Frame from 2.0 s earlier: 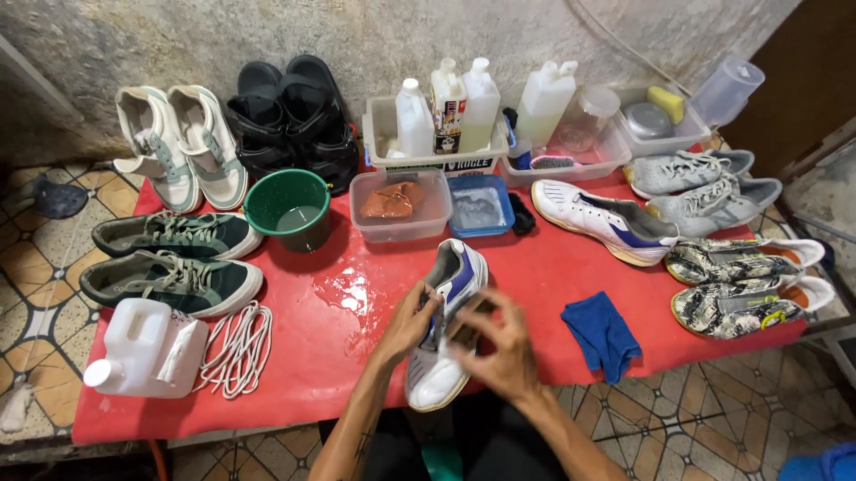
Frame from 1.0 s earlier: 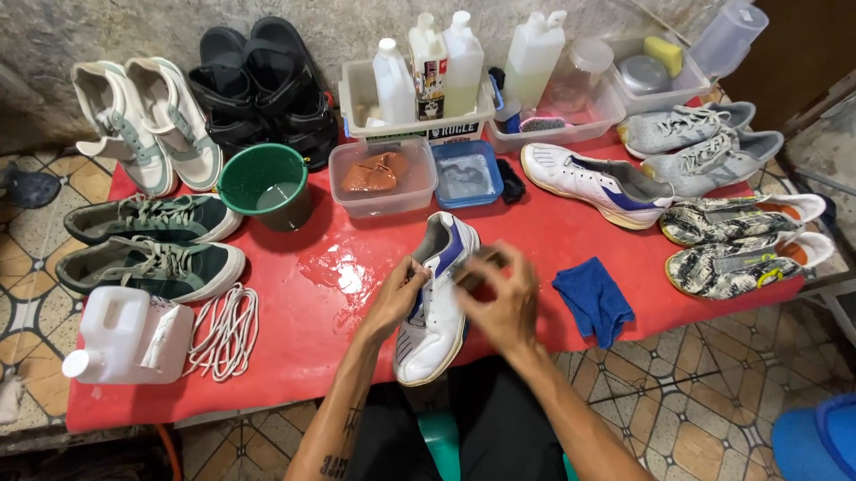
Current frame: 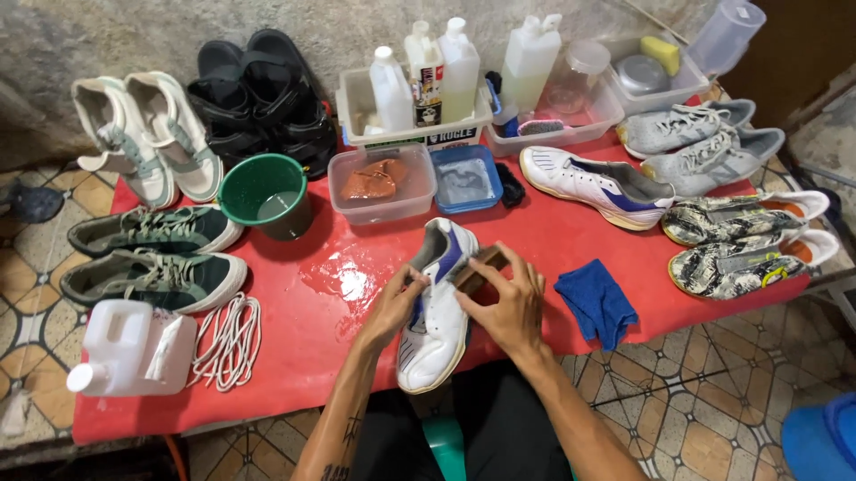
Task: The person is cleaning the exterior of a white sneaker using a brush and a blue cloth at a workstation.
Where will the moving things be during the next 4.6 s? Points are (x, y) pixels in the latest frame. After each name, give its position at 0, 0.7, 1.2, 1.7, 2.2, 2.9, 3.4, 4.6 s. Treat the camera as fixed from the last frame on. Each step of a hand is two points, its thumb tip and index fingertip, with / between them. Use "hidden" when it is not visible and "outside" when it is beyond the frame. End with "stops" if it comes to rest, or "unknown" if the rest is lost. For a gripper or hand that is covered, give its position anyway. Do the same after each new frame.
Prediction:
wooden shoe brush: (480, 270) (456, 302) (449, 303) (441, 309) (455, 297) (482, 263) (462, 277) (483, 266)
right hand: (457, 293)/(470, 262) (440, 327)/(441, 291) (434, 340)/(437, 300) (424, 341)/(427, 301) (435, 318)/(437, 285) (463, 287)/(471, 257) (446, 305)/(447, 273) (464, 287)/(477, 257)

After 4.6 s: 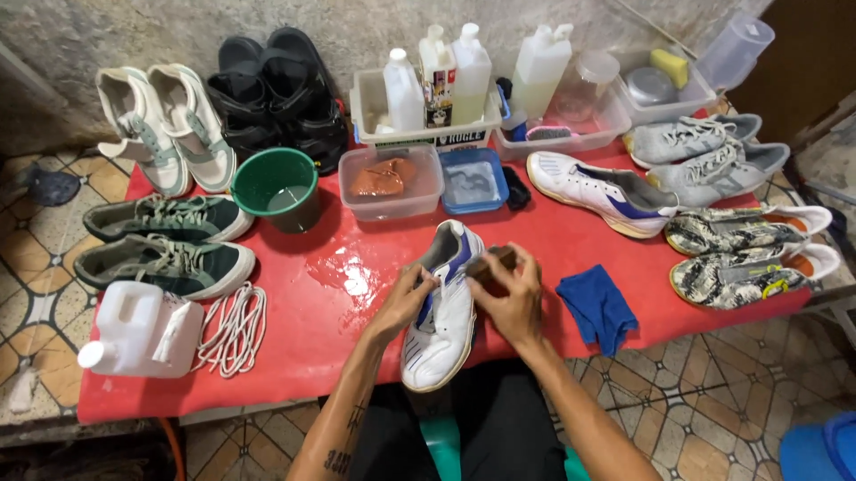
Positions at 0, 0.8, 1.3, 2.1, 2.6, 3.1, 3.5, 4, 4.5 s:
wooden shoe brush: (488, 265) (475, 319) (460, 359) (465, 304) (475, 282) (491, 269) (456, 300) (460, 317) (450, 339)
right hand: (469, 284)/(482, 255) (465, 349)/(460, 310) (451, 400)/(439, 359) (446, 328)/(448, 298) (455, 299)/(460, 270) (467, 286)/(481, 260) (438, 325)/(439, 292) (447, 350)/(437, 314) (439, 372)/(425, 340)

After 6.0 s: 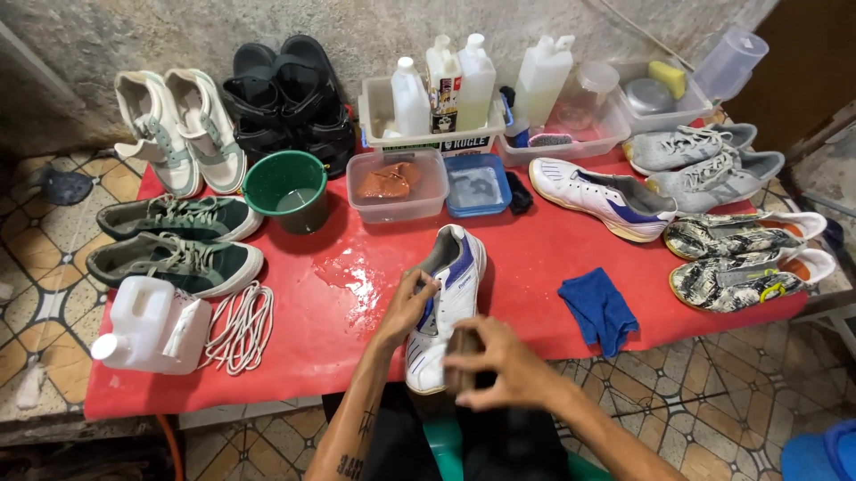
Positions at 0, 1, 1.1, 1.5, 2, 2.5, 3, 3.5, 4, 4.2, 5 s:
wooden shoe brush: (461, 359) (512, 247) (538, 240) (553, 246) stops
blue cloth: (598, 310) (598, 310) (598, 310) (586, 297) (585, 300) (459, 287) (451, 297) (444, 367) (481, 287) (480, 299) (486, 313)
left hand: (435, 277)/(430, 290) (432, 280)/(430, 287) (433, 281)/(430, 289) (436, 282)/(432, 287) (434, 282)/(431, 286) (420, 280)/(421, 286) (424, 277)/(421, 282) (429, 278)/(426, 284) (444, 279)/(436, 282) (456, 282)/(449, 280) (448, 280)/(448, 279)
right hand: (462, 404)/(442, 367) (492, 269)/(515, 230) (519, 254)/(556, 212) (565, 290)/(593, 279) (610, 269)/(609, 279) (453, 300)/(448, 258) (453, 320)/(439, 271) (455, 401)/(421, 362) (487, 302)/(481, 269) (477, 315)/(467, 281) (455, 322)/(463, 281)

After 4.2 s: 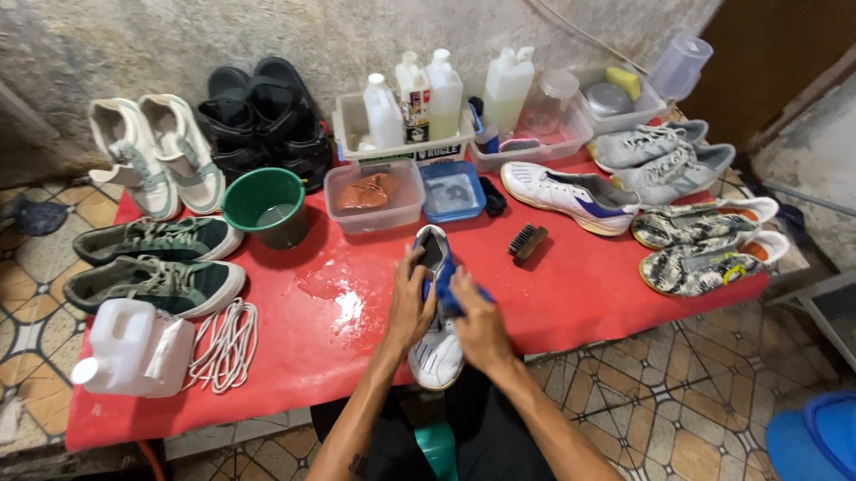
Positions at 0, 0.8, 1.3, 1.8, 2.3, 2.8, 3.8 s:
white sneaker with purple trim: (435, 310) (431, 304) (431, 299) (427, 302) (412, 305) (406, 301) (402, 318)
blue cloth: (459, 294) (465, 309) (442, 356) (448, 322) (485, 287) (416, 302) (573, 277)
left hand: (437, 282)/(431, 281) (430, 281)/(430, 280) (410, 280)/(413, 283) (415, 281)/(413, 285) (386, 277)/(387, 284) (381, 277)/(385, 283) (400, 300)/(398, 303)
right hand: (461, 313)/(448, 280) (440, 322)/(445, 281) (440, 399)/(430, 350) (436, 353)/(430, 312) (495, 291)/(486, 300) (438, 344)/(398, 322) (577, 282)/(610, 251)

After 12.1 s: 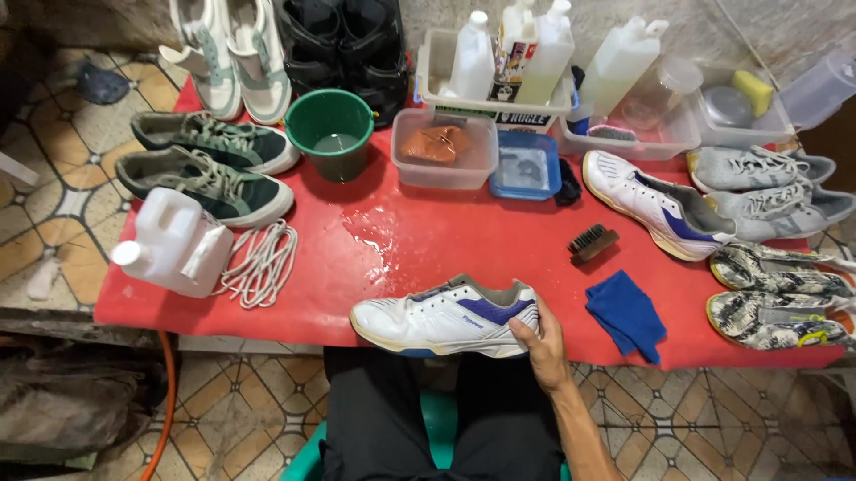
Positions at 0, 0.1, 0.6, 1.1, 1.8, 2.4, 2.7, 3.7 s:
white sneaker with purple trim: (448, 322) (446, 319) (450, 308) (444, 277) (439, 288) (444, 283) (453, 282) (433, 288)
left hand: (369, 214)/(365, 78) (415, 305)/(408, 230) (433, 362)/(424, 301) (426, 331)/(424, 262) (411, 334)/(390, 266) (409, 331)/(395, 269) (413, 327)/(405, 268) (437, 330)/(419, 247)
right hand: (508, 319)/(511, 283) (507, 312)/(514, 276) (512, 291)/(525, 258) (490, 280)/(496, 247) (490, 298)/(495, 271) (515, 290)/(523, 252) (500, 300)/(526, 260) (589, 246)/(605, 240)

